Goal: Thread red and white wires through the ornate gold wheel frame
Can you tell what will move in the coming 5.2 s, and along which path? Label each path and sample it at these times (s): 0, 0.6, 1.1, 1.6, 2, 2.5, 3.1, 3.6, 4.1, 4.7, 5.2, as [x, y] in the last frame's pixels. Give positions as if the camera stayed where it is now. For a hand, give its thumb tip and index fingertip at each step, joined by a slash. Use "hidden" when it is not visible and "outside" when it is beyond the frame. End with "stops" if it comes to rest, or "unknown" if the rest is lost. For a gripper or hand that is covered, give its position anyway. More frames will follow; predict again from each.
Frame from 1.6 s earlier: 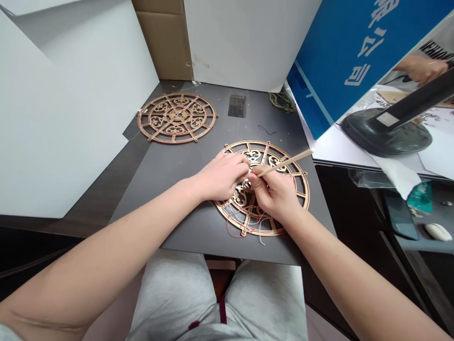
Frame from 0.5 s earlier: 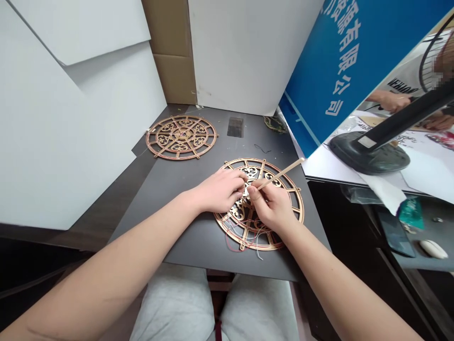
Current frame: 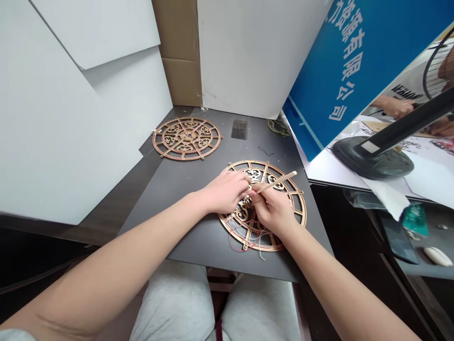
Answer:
thin wooden stick: [275, 183] [277, 185] [279, 185] [293, 181] [282, 180] [281, 185] [329, 170] [271, 138] [248, 164] stops
left hand: [246, 194]/[247, 195] [245, 194]/[246, 195] [244, 194]/[246, 195] [245, 193]/[244, 196] [246, 192]/[245, 195] [245, 193]/[246, 195] [247, 192]/[244, 195] [243, 196]/[243, 197] [240, 197]/[238, 202] [244, 197]/[238, 201] [246, 204]/[234, 206]
right hand: [250, 193]/[250, 197] [249, 193]/[249, 196] [250, 193]/[249, 196] [256, 191]/[256, 195] [252, 192]/[252, 194] [251, 193]/[251, 195] [276, 181]/[273, 186] [272, 158]/[278, 167] [258, 173]/[262, 180] stops

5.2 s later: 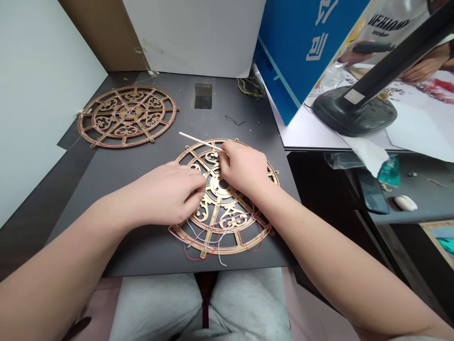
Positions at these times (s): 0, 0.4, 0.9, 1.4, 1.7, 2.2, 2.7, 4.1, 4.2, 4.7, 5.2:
left hand: [205, 194]/[191, 199] [207, 191]/[195, 197] [208, 189]/[201, 194] [208, 188]/[200, 194] [207, 189]/[200, 194] [204, 183]/[198, 192] [200, 197]/[190, 197] [210, 195]/[213, 194] [210, 196]/[210, 196] [211, 190]/[208, 194] [211, 189]/[205, 195]

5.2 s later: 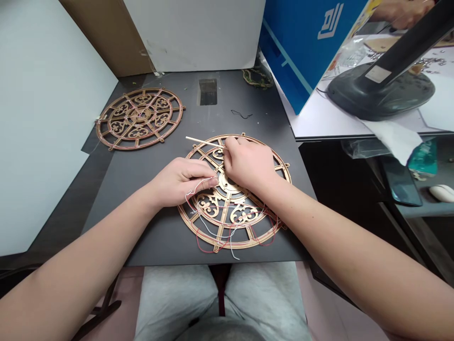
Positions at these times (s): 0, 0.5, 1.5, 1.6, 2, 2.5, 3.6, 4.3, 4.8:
thin wooden stick: [207, 143] [207, 143] [208, 143] [208, 143] [207, 143] [208, 143] [213, 134] [196, 194] [201, 191]
left hand: [220, 184]/[214, 190] [220, 183]/[215, 189] [218, 180]/[213, 186] [218, 180]/[215, 186] [218, 176]/[214, 181] [217, 172]/[215, 176] [211, 169]/[213, 163] [210, 166]/[210, 159] [210, 165]/[209, 158]
right hand: [229, 149]/[231, 151] [228, 149]/[231, 151] [229, 149]/[231, 152] [228, 149]/[231, 152] [228, 149]/[231, 151] [229, 150]/[232, 152] [231, 145]/[233, 145] [209, 190]/[217, 183] [221, 180]/[215, 181]

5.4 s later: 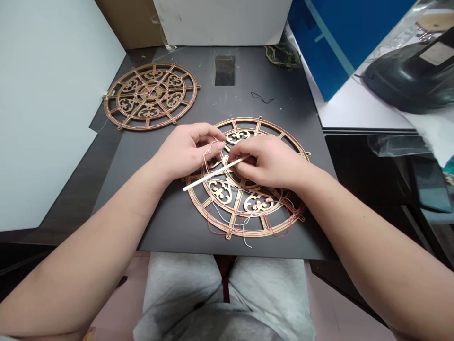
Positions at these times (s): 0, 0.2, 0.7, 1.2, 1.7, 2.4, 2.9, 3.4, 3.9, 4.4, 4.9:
thin wooden stick: [216, 173] [217, 173] [213, 186] [212, 174] [214, 170] [217, 162] [214, 166] [212, 166] [210, 168] stops
left hand: [229, 149]/[225, 143] [229, 149]/[225, 143] [220, 150]/[225, 145] [224, 165]/[228, 162] [231, 166]/[227, 163] [226, 166]/[225, 163] [226, 167]/[225, 164] [226, 168]/[224, 165] [227, 169]/[224, 166] [225, 169]/[222, 165] [223, 168]/[220, 165]
right hand: [242, 165]/[231, 166] [242, 166]/[231, 166] [234, 172]/[230, 171] [238, 158]/[231, 163] [239, 159]/[231, 160] [242, 158]/[234, 159] [239, 161]/[233, 161] stops

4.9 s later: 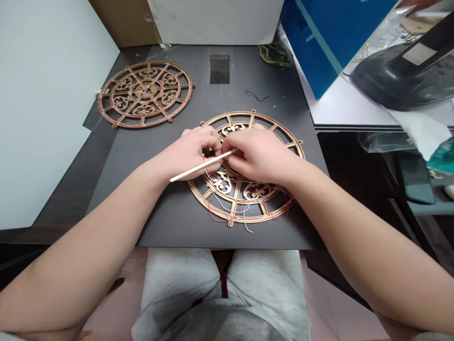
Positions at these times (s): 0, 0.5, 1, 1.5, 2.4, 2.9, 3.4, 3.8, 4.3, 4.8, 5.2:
thin wooden stick: [204, 165] [210, 153] [208, 162] [208, 161] [209, 164] [210, 172] [207, 166] [205, 161] [204, 162] [200, 170] [207, 170]
left hand: [218, 164]/[215, 161] [219, 164]/[219, 163] [220, 166]/[218, 163] [221, 166]/[220, 165] [226, 167]/[223, 164] [228, 169]/[222, 168] [227, 168]/[219, 168] [228, 167]/[222, 168] [228, 167]/[221, 168] [225, 167]/[217, 168] [228, 166]/[221, 168]
right hand: [232, 157]/[228, 158] [238, 149]/[231, 152] [234, 158]/[230, 160] [232, 159]/[227, 162] [231, 160]/[230, 163] [233, 161]/[240, 167] [230, 162]/[240, 167] [231, 162]/[236, 166] [232, 162]/[237, 166] [233, 162]/[237, 167] [235, 158]/[240, 165]

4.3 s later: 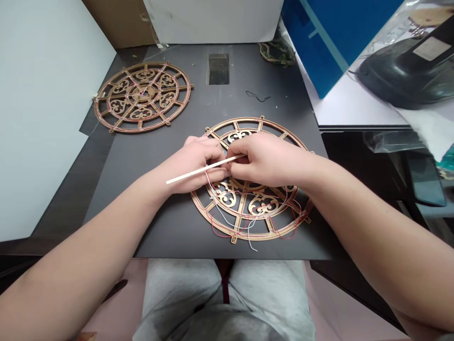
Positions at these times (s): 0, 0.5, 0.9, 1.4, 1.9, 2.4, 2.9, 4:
thin wooden stick: [204, 169] [200, 177] [208, 176] [215, 164] [212, 168] [212, 168] [220, 155] [230, 126]
right hand: [233, 168]/[238, 172] [234, 167]/[239, 173] [237, 164]/[242, 170] [238, 166]/[242, 169] [237, 168]/[238, 171] [234, 169]/[238, 172] [241, 160]/[241, 164] [256, 129]/[249, 127]

